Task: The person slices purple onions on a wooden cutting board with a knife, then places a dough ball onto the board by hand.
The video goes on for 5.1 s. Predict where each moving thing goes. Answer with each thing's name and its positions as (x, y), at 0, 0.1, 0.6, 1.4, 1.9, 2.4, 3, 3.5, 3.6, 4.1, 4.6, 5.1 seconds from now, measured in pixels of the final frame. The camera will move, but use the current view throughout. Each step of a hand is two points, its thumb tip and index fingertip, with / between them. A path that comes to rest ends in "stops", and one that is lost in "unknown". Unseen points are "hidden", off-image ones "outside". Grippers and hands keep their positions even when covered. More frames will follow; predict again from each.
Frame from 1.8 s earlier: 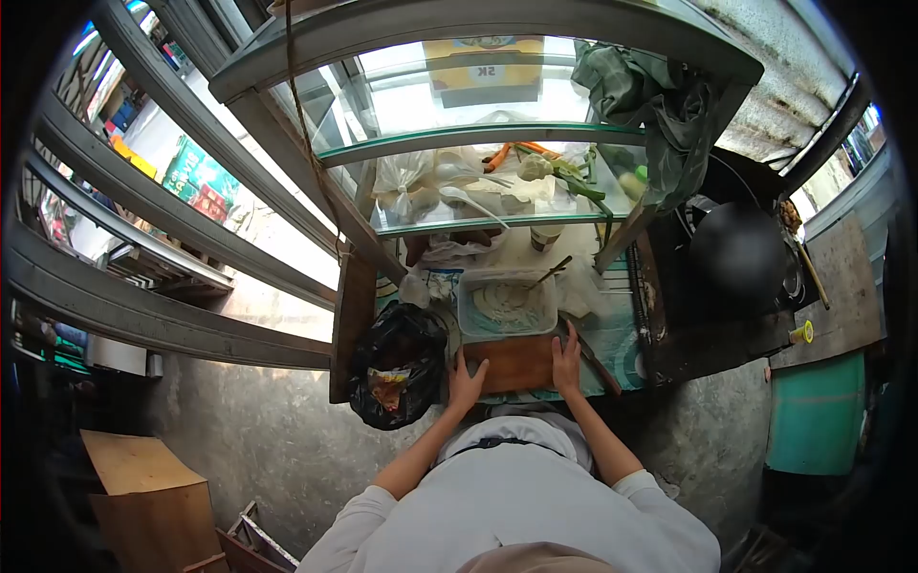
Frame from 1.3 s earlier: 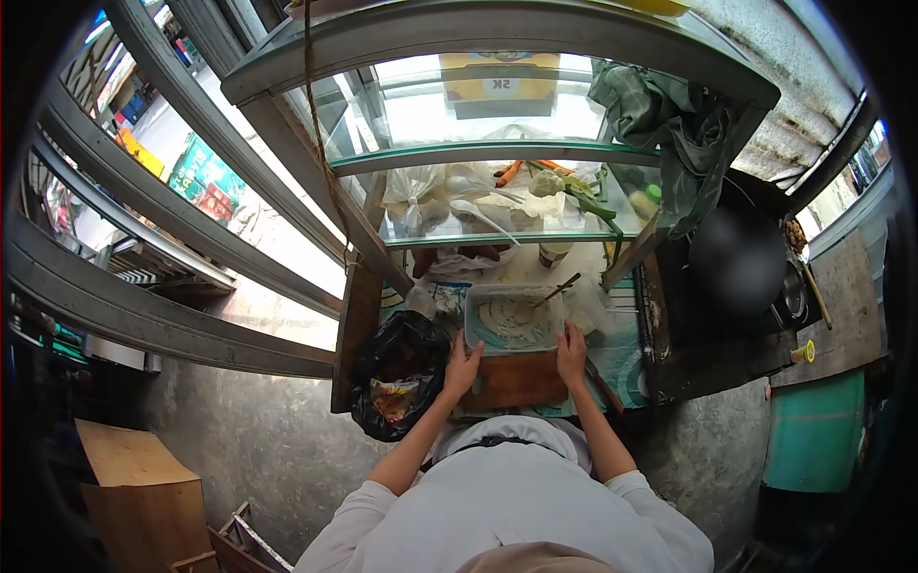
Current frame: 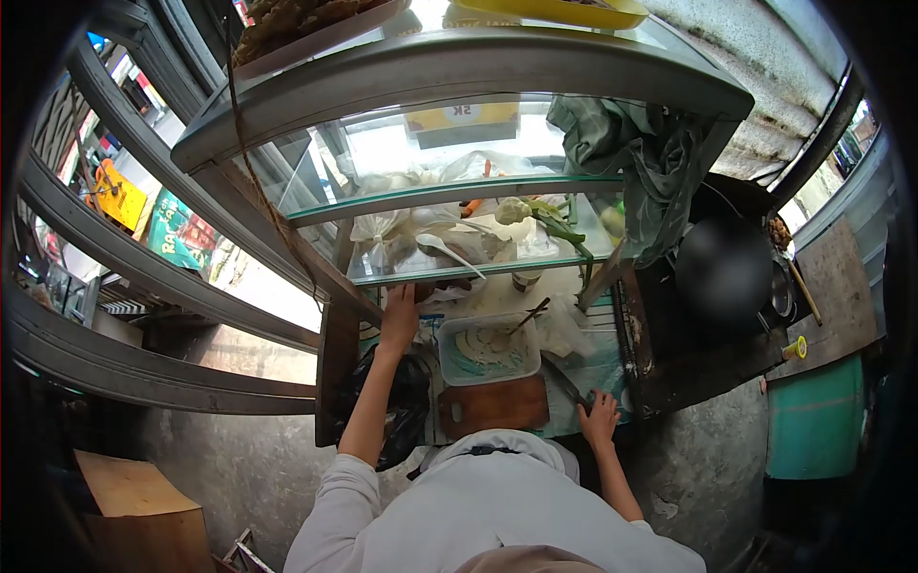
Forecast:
purple sweet potato: (419, 292) (425, 306) (456, 395) (465, 426) stops
kitchen knife: (574, 391) (574, 395) (587, 418) (508, 457) (503, 447) (499, 447) (492, 442) (488, 439) (486, 437) (488, 435) (490, 432) (500, 433)
left hand: (416, 306)/(413, 279) (424, 323)/(421, 294) (448, 402)/(453, 379) (469, 435)/(463, 420) stops
right hand: (584, 408)/(595, 393) (581, 414)/(590, 400) (596, 436)/(597, 440) (522, 469)/(528, 469) (520, 462)/(525, 463) (517, 462)/(526, 463) (513, 460)/(525, 460) (508, 457)/(521, 455) (506, 454)/(519, 453) (499, 447)/(512, 449) (509, 446)/(510, 463) (517, 450)/(521, 464)

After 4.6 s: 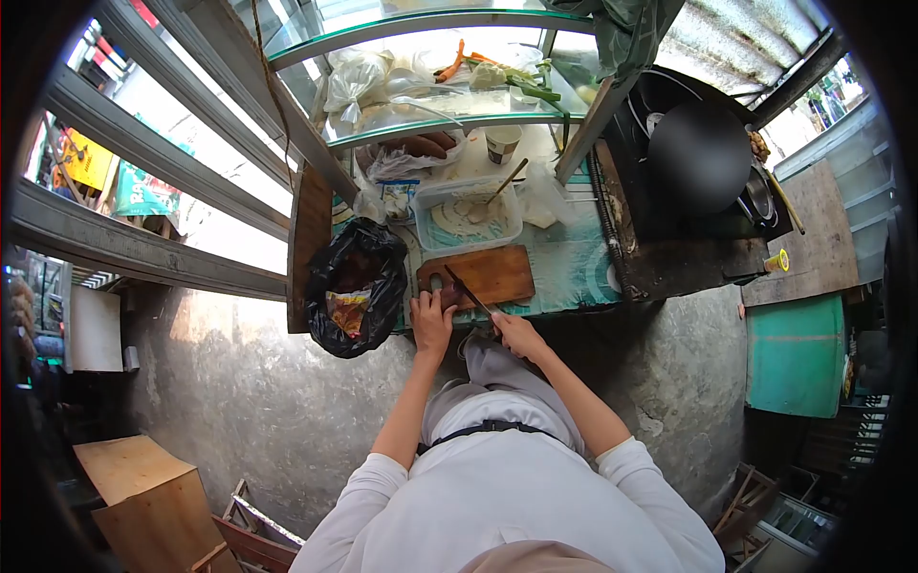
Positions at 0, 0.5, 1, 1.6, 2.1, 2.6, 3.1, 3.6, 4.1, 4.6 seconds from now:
purple sweet potato: (445, 297) (443, 299) (445, 297) (448, 294) (437, 301) (437, 301) (440, 301) (440, 304) (461, 302) (482, 328)
kitchen knife: (475, 299) (485, 302) (491, 323) (482, 309) (492, 310) (490, 305) (493, 307) (495, 311) (504, 324) (504, 320)
round purple sweet potato slice: hidden (462, 283) (462, 283) (462, 283) (476, 279) (486, 273) stops
left hand: (453, 307)/(439, 292) (452, 308)/(438, 292) (453, 308)/(439, 291) (457, 303)/(443, 288) (442, 310)/(427, 297) (442, 311)/(431, 296) (448, 313)/(433, 296) (448, 314)/(432, 299) (473, 323)/(449, 283) (494, 357)/(466, 308)
right hand: (496, 314)/(499, 337) (506, 320)/(510, 339) (502, 328)/(510, 340) (494, 322)/(505, 329) (506, 317)/(509, 325) (507, 323)/(509, 336) (508, 327)/(514, 334) (512, 329)/(519, 336) stops

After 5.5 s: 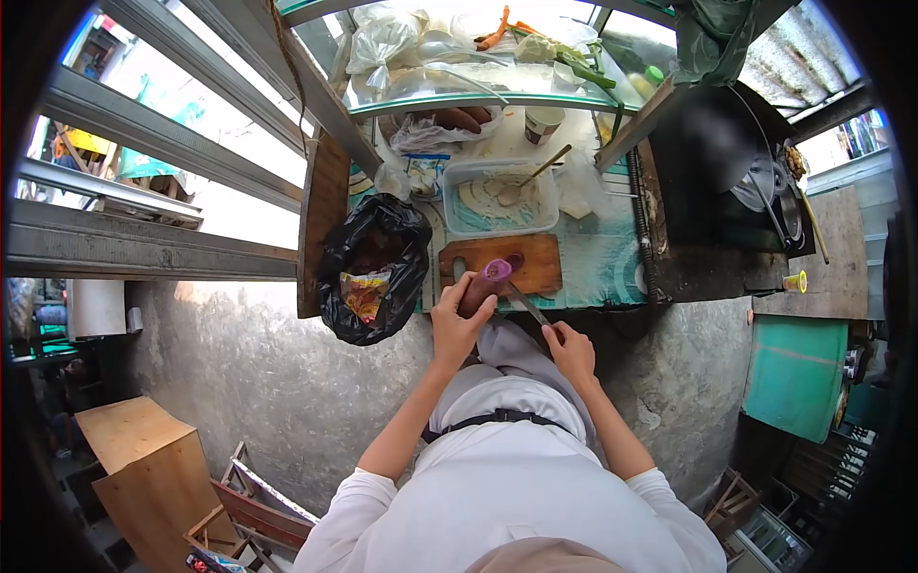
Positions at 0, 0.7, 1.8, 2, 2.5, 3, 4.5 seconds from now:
kitchen knife: (531, 308) (529, 307) (527, 306) (528, 309) (527, 312) (532, 310) (528, 329)
left hand: (495, 302)/(481, 280) (469, 304)/(465, 280) stops
right hand: (548, 328)/(553, 334) (554, 324)/(564, 325) (549, 322)/(560, 324) (548, 327)/(557, 331) (548, 330)/(553, 331) (549, 329)/(556, 330) (541, 337)/(544, 352)

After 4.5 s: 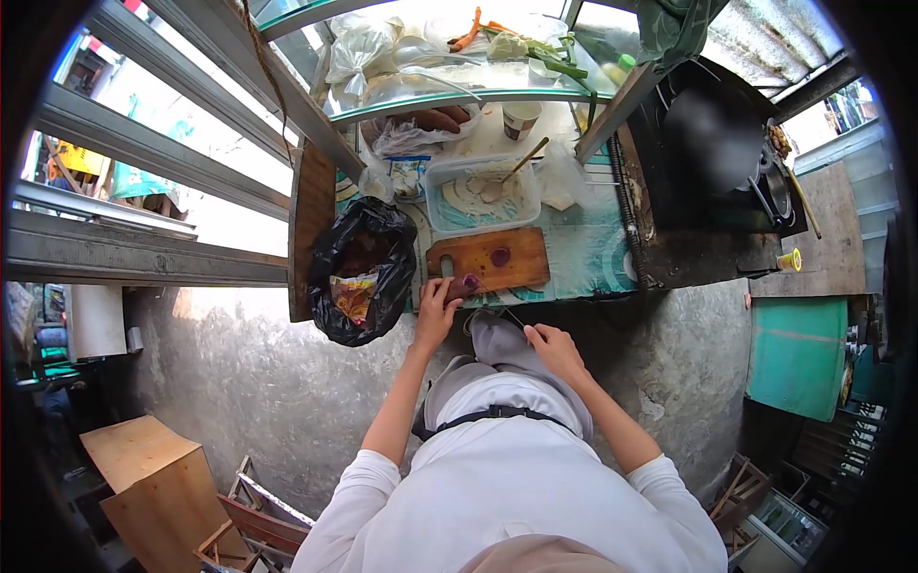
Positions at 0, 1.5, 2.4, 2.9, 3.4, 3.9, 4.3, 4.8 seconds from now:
kitchen knife: (516, 321) (485, 308) (478, 306) (473, 304) (472, 302) (486, 299) stops
right hand: (530, 328)/(534, 344) (507, 326)/(509, 349) (495, 325)/(497, 343) (491, 325)/(493, 341) (490, 322)/(491, 336) (507, 320)/(510, 333) (496, 321)/(504, 325) (502, 319)/(514, 325)

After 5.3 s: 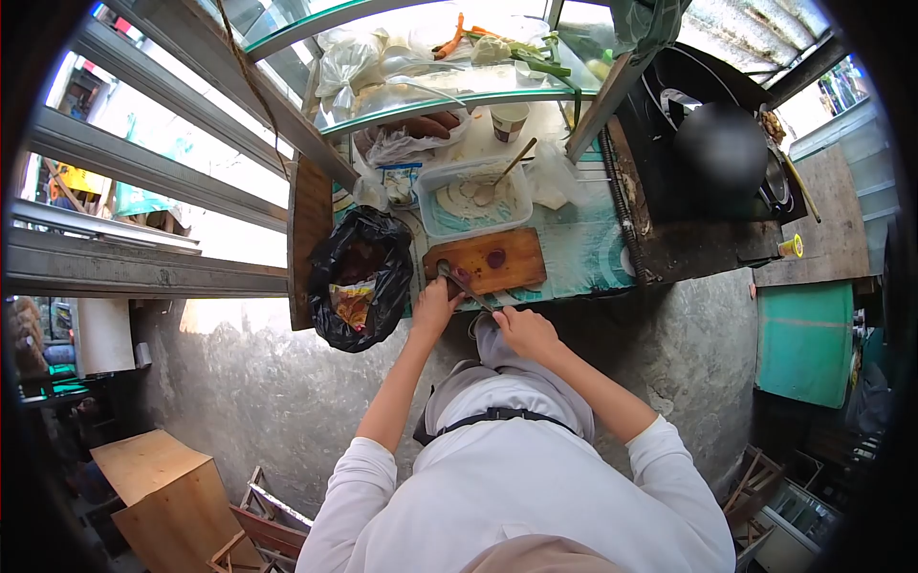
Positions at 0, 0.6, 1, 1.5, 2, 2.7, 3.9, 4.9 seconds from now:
right hand: (498, 314)/(508, 321) (499, 311)/(503, 327) (502, 317)/(502, 342) (497, 321)/(498, 346) (492, 317)/(497, 342) (492, 318)/(494, 340) (495, 316)/(501, 337) (492, 308)/(496, 333)

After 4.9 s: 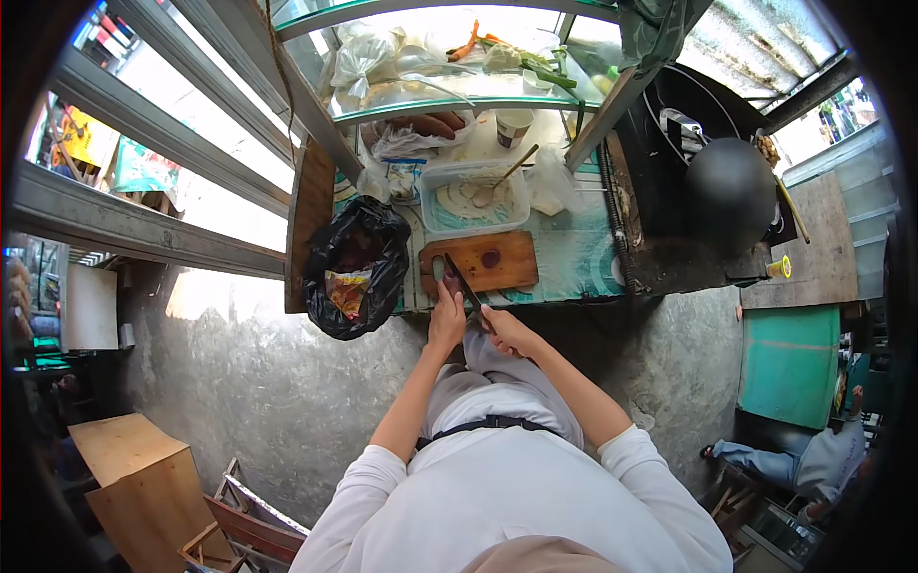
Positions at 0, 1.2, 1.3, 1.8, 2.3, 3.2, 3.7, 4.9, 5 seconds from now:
left hand: (459, 294)/(439, 277) (465, 288)/(454, 276) (465, 287)/(454, 274) (465, 289)/(454, 276) (466, 290)/(454, 279) (472, 286)/(458, 273) (467, 288)/(456, 277) (465, 283)/(459, 273) (468, 278)/(464, 270)
right hand: (485, 305)/(487, 330) (495, 309)/(504, 320) (492, 307)/(502, 319) (490, 305)/(499, 315) (486, 305)/(495, 316) (498, 307)/(507, 321) (491, 307)/(500, 317) stops

